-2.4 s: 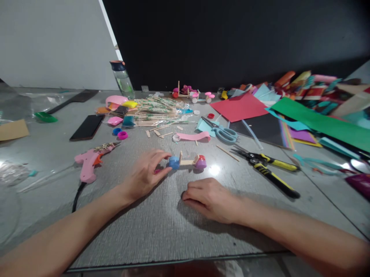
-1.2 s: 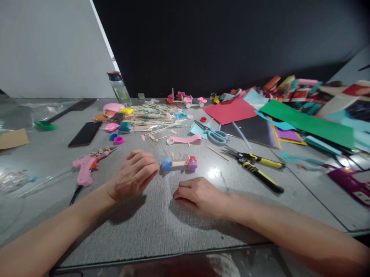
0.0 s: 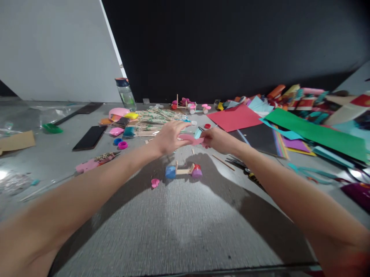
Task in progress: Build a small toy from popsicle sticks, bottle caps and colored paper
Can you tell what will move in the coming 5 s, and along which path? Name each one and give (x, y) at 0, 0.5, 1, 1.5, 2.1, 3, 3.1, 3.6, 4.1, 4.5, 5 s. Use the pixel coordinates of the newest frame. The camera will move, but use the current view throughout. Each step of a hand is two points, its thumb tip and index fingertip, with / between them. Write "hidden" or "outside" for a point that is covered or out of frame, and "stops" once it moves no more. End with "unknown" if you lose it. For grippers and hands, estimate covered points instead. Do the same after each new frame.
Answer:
pink paper strip: (190, 139) (184, 153) (188, 200) (186, 194) (187, 192) (180, 219) (179, 221) (176, 222) (144, 191) (137, 191) (138, 190)
thin wooden stick: (224, 163) (224, 163) (224, 163) (224, 163) (224, 163) (217, 160) (215, 162) (212, 161) (210, 165) stops
left hand: (191, 141)/(192, 129) (172, 148)/(167, 153) (184, 199)/(180, 210) (184, 193)/(177, 205) (183, 193)/(180, 204) (188, 196)/(190, 197) (190, 193)/(191, 199) (192, 191)/(191, 200) (152, 168)/(157, 167) (145, 168)/(150, 168) (147, 166)/(152, 166)
right hand: (199, 141)/(202, 145) (209, 157)/(217, 168) (194, 199)/(206, 208) (194, 190)/(205, 199) (194, 190)/(202, 197) (222, 157)/(223, 163) (221, 160)/(222, 164) (216, 159)/(216, 163) (180, 145)/(181, 146) (161, 145)/(160, 140) (166, 145)/(166, 141)

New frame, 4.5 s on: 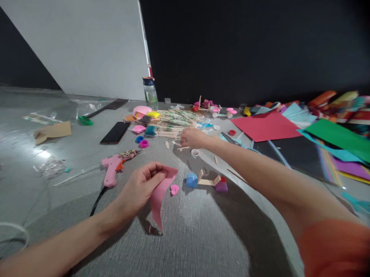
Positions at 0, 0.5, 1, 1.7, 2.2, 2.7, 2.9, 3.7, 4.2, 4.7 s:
pink paper strip: (159, 195) (160, 194) (159, 196) (201, 251) (216, 260) (219, 255) (218, 254) (216, 258) stops
thin wooden stick: (239, 177) (239, 177) (239, 177) (242, 175) (244, 180) (241, 180) (242, 182) (245, 182) (243, 177) (240, 178)
thin wooden stick: (184, 148) (184, 148) (184, 148) (239, 177) (240, 184) (243, 178) (244, 180) (250, 178) (243, 180) (240, 181)
left hand: (168, 172)/(173, 172) (171, 170)/(175, 170) (170, 171)/(176, 170) (214, 213)/(209, 217) (228, 215)/(224, 222) (228, 210)/(229, 216) (227, 209)/(226, 216) (228, 211)/(228, 219) stops
right hand: (181, 146)/(180, 141) (186, 147)/(187, 143) (188, 150)/(188, 145) (246, 177)/(246, 182) (253, 180)/(253, 185) (250, 176)/(253, 183) (251, 182)/(252, 188) (254, 176)/(255, 182) (248, 176)/(248, 182) (248, 176)/(251, 183)

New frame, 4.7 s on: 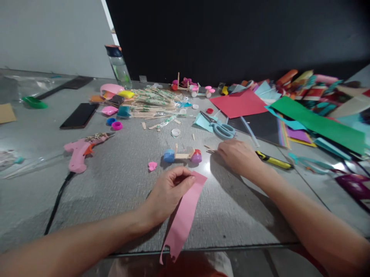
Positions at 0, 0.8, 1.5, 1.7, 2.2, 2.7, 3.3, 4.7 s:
pink paper strip: (184, 215) (182, 215) (183, 216) (181, 217) (183, 215) (187, 212) (172, 257) (163, 225)
thin wooden stick: (212, 151) (211, 153) (209, 154) (211, 155) (205, 203) (205, 218) (207, 215) (188, 178)
thin wooden stick: (210, 152) (211, 154) (221, 184) (221, 184) (211, 220) (205, 222) (215, 220) (195, 179)
left hand: (197, 178)/(199, 184) (197, 178)/(197, 186) (200, 179)/(199, 187) (199, 180)/(200, 187) (197, 182)/(200, 187) (199, 182)/(200, 187) (213, 214)/(210, 215) (201, 175)/(193, 186)
right hand: (219, 149)/(222, 155) (224, 153)/(221, 156) (217, 155)/(218, 156) (224, 158)/(222, 160) (213, 228)/(217, 214) (225, 220)/(221, 227) (206, 210)/(216, 212) outside

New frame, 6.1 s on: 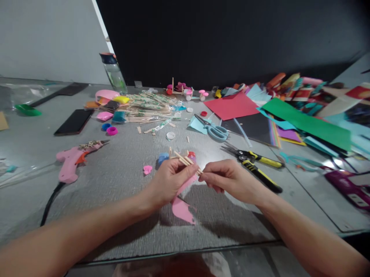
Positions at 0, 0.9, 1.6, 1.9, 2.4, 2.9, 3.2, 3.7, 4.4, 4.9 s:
pink paper strip: (180, 205) (182, 210) (183, 210) (178, 207) (184, 203) (208, 191) (201, 171) (201, 177) (201, 188) (203, 192)
thin wooden stick: (186, 162) (188, 165) (187, 173) (195, 173) (198, 163) (199, 166) (193, 175) (195, 173) (194, 179) (200, 186)
thin wooden stick: (191, 164) (195, 167) (194, 175) (199, 175) (203, 164) (205, 169) (200, 177) (199, 173) (200, 180) (202, 187)
left hand: (200, 166)/(200, 177) (205, 173)/(201, 179) (201, 174)/(186, 194) (203, 172)/(195, 186) (202, 173)/(205, 177) (196, 167)/(193, 172) (200, 170)/(201, 174) (205, 180)/(210, 180) (205, 183)/(200, 187) (204, 187)/(198, 196)
right hand: (201, 178)/(209, 189) (199, 188)/(209, 196) (200, 190)/(209, 199) (207, 187)/(220, 198) (208, 177)/(215, 191) (209, 182)/(218, 198) (209, 188)/(208, 198) (208, 187)/(211, 196) stops

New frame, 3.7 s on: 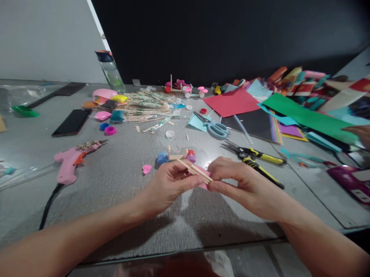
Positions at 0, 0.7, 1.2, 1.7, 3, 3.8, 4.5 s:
pink paper strip: (201, 175) (201, 187) (203, 191) (206, 183) (209, 190) (206, 192) (203, 197)
thin wooden stick: (194, 172) (194, 178) (200, 185) (201, 182) (200, 185) (200, 185) (200, 188)
thin wooden stick: (199, 172) (199, 179) (202, 186) (203, 183) (201, 187) (201, 186) (202, 189)
left hand: (205, 178)/(210, 179) (205, 182)/(200, 186) (204, 186)/(198, 195) (200, 184)/(199, 192) (206, 188)/(203, 197) (202, 188)/(194, 203) (202, 193)/(194, 203)
right hand: (208, 186)/(211, 195) (209, 188)/(213, 197) (207, 186)/(212, 196) (207, 185)/(205, 174) (206, 184)/(211, 194) stops

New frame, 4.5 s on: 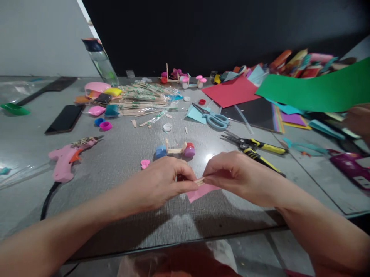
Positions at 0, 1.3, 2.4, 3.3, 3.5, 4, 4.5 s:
pink paper strip: (202, 190) (195, 139) (167, 101) (164, 102) (154, 98) (116, 64) (121, 69)
light blue scissors: (212, 118) (212, 118) (211, 116) (219, 132) (213, 145) (181, 176) (179, 179)
thin wooden stick: (199, 181) (183, 158) (166, 135) (163, 136) (156, 131) (134, 116) (138, 115)
thin wooden stick: (201, 182) (181, 157) (162, 129) (158, 131) (151, 126) (129, 113) (133, 112)
left hand: (201, 186)/(193, 196) (192, 154)/(187, 164) (175, 126)/(170, 131) (167, 124)/(171, 132) (159, 116)/(161, 122) (135, 97)/(136, 108) (137, 96)/(132, 106)
right hand: (203, 180)/(211, 188) (244, 152)/(250, 153) (215, 122)/(219, 119) (220, 146)/(223, 144) (214, 159)/(219, 158) (193, 183)/(204, 184) (191, 185)/(205, 188)

